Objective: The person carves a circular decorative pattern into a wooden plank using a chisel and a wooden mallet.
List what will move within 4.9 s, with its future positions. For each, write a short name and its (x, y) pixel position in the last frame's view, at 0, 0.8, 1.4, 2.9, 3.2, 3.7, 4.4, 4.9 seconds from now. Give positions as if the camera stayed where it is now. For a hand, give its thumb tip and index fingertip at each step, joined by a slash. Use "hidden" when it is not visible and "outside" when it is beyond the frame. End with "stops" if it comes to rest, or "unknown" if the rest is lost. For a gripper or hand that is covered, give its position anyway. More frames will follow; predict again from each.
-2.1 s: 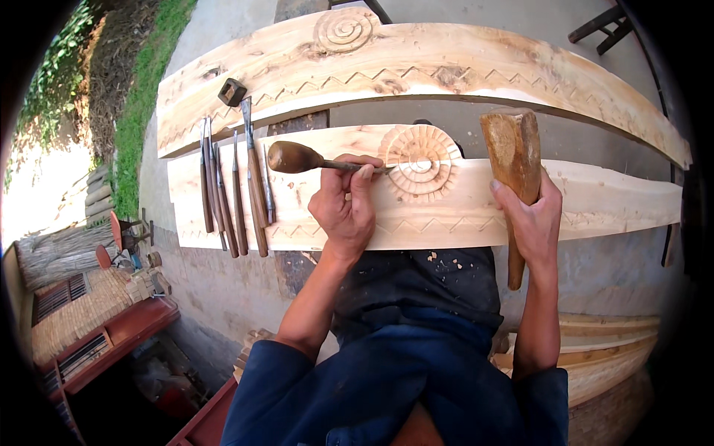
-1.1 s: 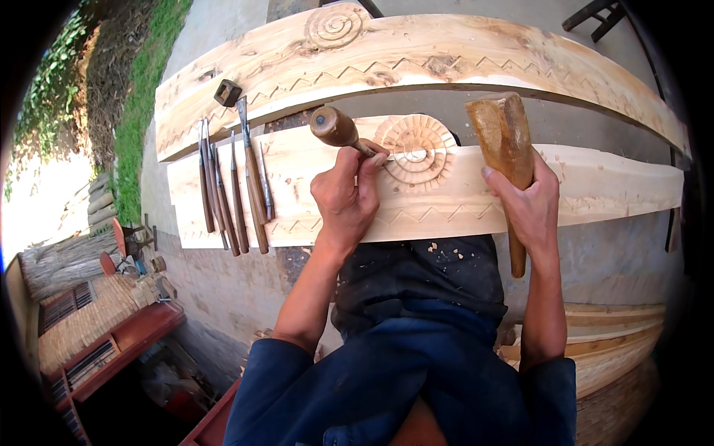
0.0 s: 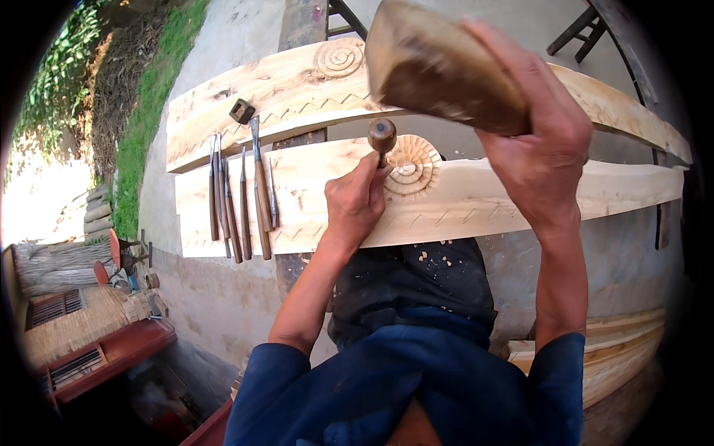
chisel with bulbous wooden handle: (382, 148) (330, 167) (336, 165) (370, 156) (374, 154) (386, 161) (326, 170) (341, 169)
wooden mallet: (469, 84) (506, 158) (492, 164) (492, 105) (444, 92) (450, 122) (490, 158) (484, 159)
left hand: (382, 164)/(376, 171) (361, 172)/(361, 168) (367, 171)/(364, 173) (381, 169)/(374, 174) (379, 169)/(377, 172) (383, 170)/(381, 174) (361, 175)/(356, 170) (373, 175)/(368, 176)
right hand: (485, 104)/(466, 42) (487, 157)/(494, 157) (474, 161)/(482, 162) (474, 125)/(493, 90) (465, 98)/(439, 42) (483, 134)/(447, 64) (470, 163)/(479, 154) (465, 165)/(474, 157)

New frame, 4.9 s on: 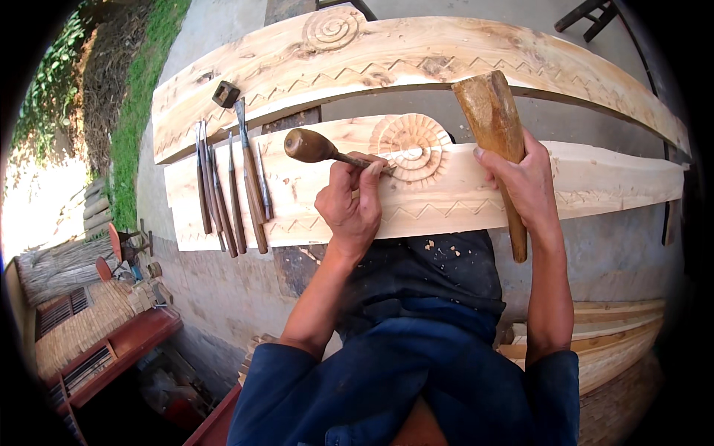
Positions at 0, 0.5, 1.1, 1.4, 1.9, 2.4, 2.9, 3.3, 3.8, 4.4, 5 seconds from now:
chisel with bulbous wooden handle: (337, 156) (362, 144) (399, 141) (403, 142) (403, 125) (329, 162) (342, 154) (342, 153) (344, 152) (390, 138) (400, 146)
wooden mallet: (499, 145) (494, 144) (599, 107) (606, 97) (508, 117) (511, 152) (509, 150) (509, 151) (508, 150) (550, 77) (498, 110)
left hand: (374, 161)/(368, 163) (382, 158)/(378, 156) (402, 157)/(393, 158) (403, 159)/(394, 158) (398, 154)/(394, 148) (369, 165)/(364, 164) (381, 163)/(376, 164) (381, 162)/(376, 162) (381, 161)/(377, 163) (402, 161)/(394, 156) (407, 160)/(398, 157)
right hand: (478, 151)/(487, 141) (472, 157)/(483, 133) (525, 121)/(563, 56) (520, 140)/(547, 59) (514, 140)/(515, 82) (494, 160)/(503, 146) (492, 160)/(501, 149) (492, 158)/(501, 147) (492, 158)/(500, 145) (513, 107)/(543, 60) (533, 117)/(503, 46)

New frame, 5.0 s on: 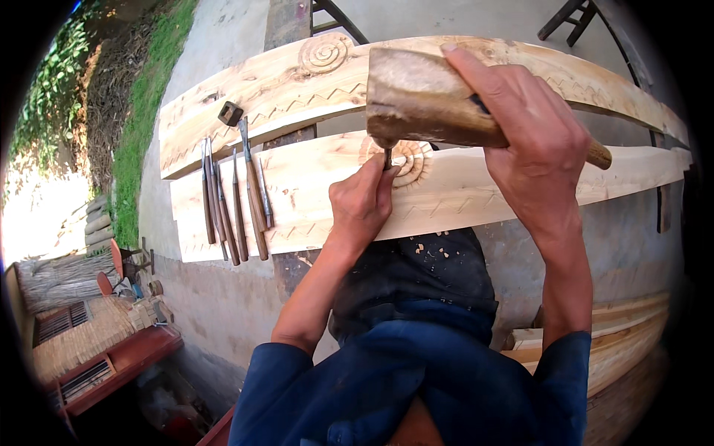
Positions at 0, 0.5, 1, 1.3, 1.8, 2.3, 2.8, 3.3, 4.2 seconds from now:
chisel with bulbous wooden handle: (387, 153) (343, 154) (338, 159) (341, 158) (343, 156) (361, 159) (391, 151) (395, 146) (333, 166)
wooden mallet: (463, 109) (515, 109) (486, 149) (486, 150) (486, 148) (481, 144) (452, 108) (538, 59) (483, 152)
left hand: (394, 165)/(385, 163) (374, 166)/(368, 166) (374, 169)/(368, 167) (376, 167)/(369, 168) (380, 167)/(372, 169) (386, 169)/(382, 171) (398, 167)/(389, 171) (401, 167)/(390, 173) (372, 169)/(369, 166)
right hand: (498, 113)/(459, 54) (484, 137)/(502, 94) (468, 147)/(478, 148) (468, 149)/(479, 147) (467, 149)/(478, 148) (461, 151)/(473, 140) (490, 109)/(445, 56) (490, 121)/(455, 54) (467, 156)/(475, 150)

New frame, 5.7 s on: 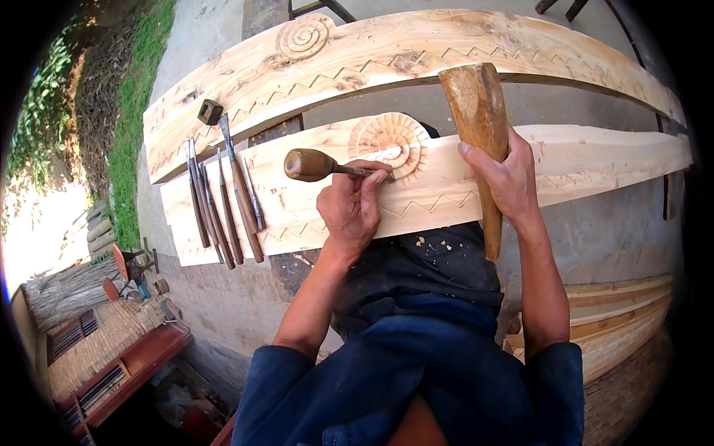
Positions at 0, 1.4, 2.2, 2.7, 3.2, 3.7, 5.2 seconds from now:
chisel with bulbous wooden handle: (337, 168) (382, 143) (328, 164) (335, 165) (357, 150) (373, 133) (376, 106)
wooden mallet: (483, 138) (435, 96) (478, 136) (479, 135) (483, 115) (501, 24) (504, 134)
left hand: (378, 169)/(372, 169) (391, 160)/(381, 165) (370, 164)/(369, 160) (375, 165)/(374, 162) (387, 162)/(383, 158) (393, 157)/(386, 156) (399, 141)/(394, 138)
right hand: (464, 145)/(472, 137) (479, 80)/(431, 12) (463, 153)/(471, 144) (462, 155)/(471, 143) (463, 142)/(473, 121) (419, 37)/outside (480, 140)/(489, 135)

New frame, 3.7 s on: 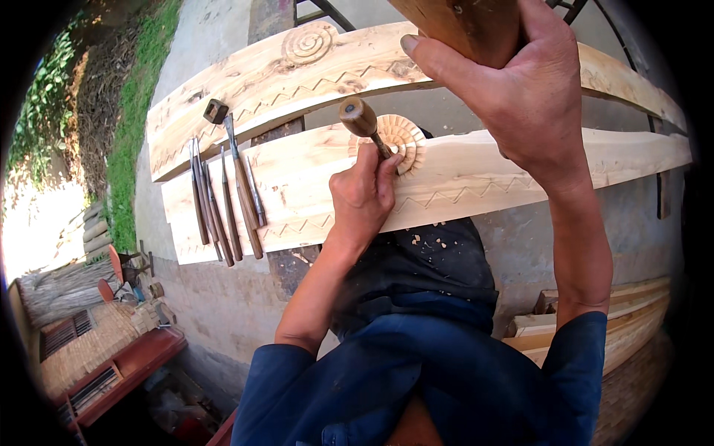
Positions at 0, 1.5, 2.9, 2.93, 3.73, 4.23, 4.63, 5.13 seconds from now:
chisel with bulbous wooden handle: (371, 133) (375, 108) (409, 117) (408, 116) (400, 109) (405, 121) (393, 114) (389, 120)
wooden mallet: (480, 25) (495, 134) (495, 95) (495, 95) (494, 109) (482, 96) (506, 116) (442, 73)
left hand: (390, 156)/(383, 155) (396, 141)/(392, 139) (418, 153)/(403, 148) (418, 154)/(403, 148) (413, 146)/(400, 144) (410, 154)/(399, 155) (402, 149)/(393, 150) (403, 151)/(392, 154)
right hand: (412, 37)/outside (472, 139)/(481, 136) (446, 84)/(454, 36) (448, 84)/(457, 37) (454, 90)/(460, 59) (432, 95)/(443, 45) (430, 49)/outside (460, 57)/(422, 12)

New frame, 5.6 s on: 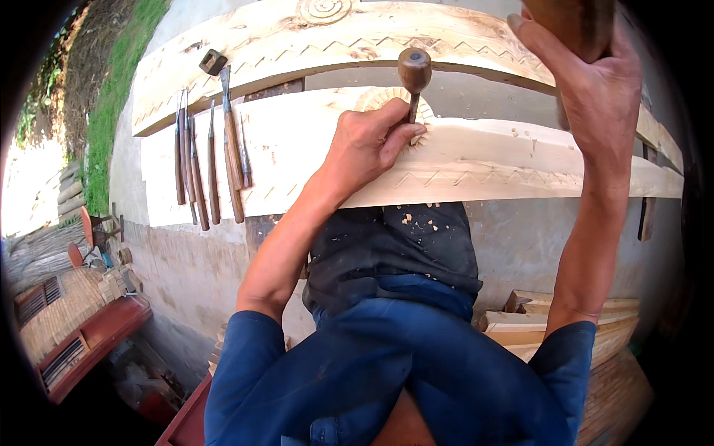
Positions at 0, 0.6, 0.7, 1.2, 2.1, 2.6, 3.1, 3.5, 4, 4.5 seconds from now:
chisel with bulbous wooden handle: (415, 94) (336, 81) (358, 83) (371, 84) (397, 93) (399, 95) (344, 84) (363, 86) (368, 83) (394, 86)
wooden mallet: (575, 28) (532, 112) (521, 123) (532, 106) (569, 43) (465, 52) (527, 65) (516, 104) (513, 103) (509, 85)
left hand: (420, 129)/(401, 125) (378, 100)/(372, 94) (392, 109)/(386, 103) (399, 112)/(394, 106) (408, 120)/(402, 117) (412, 120)/(399, 120) (386, 105)/(380, 105) (400, 108)/(394, 107) (403, 107)/(395, 103) (416, 112)/(404, 112)
right hand: (510, 39)/outside (506, 116)/(514, 112) (500, 119)/(506, 119) unknown

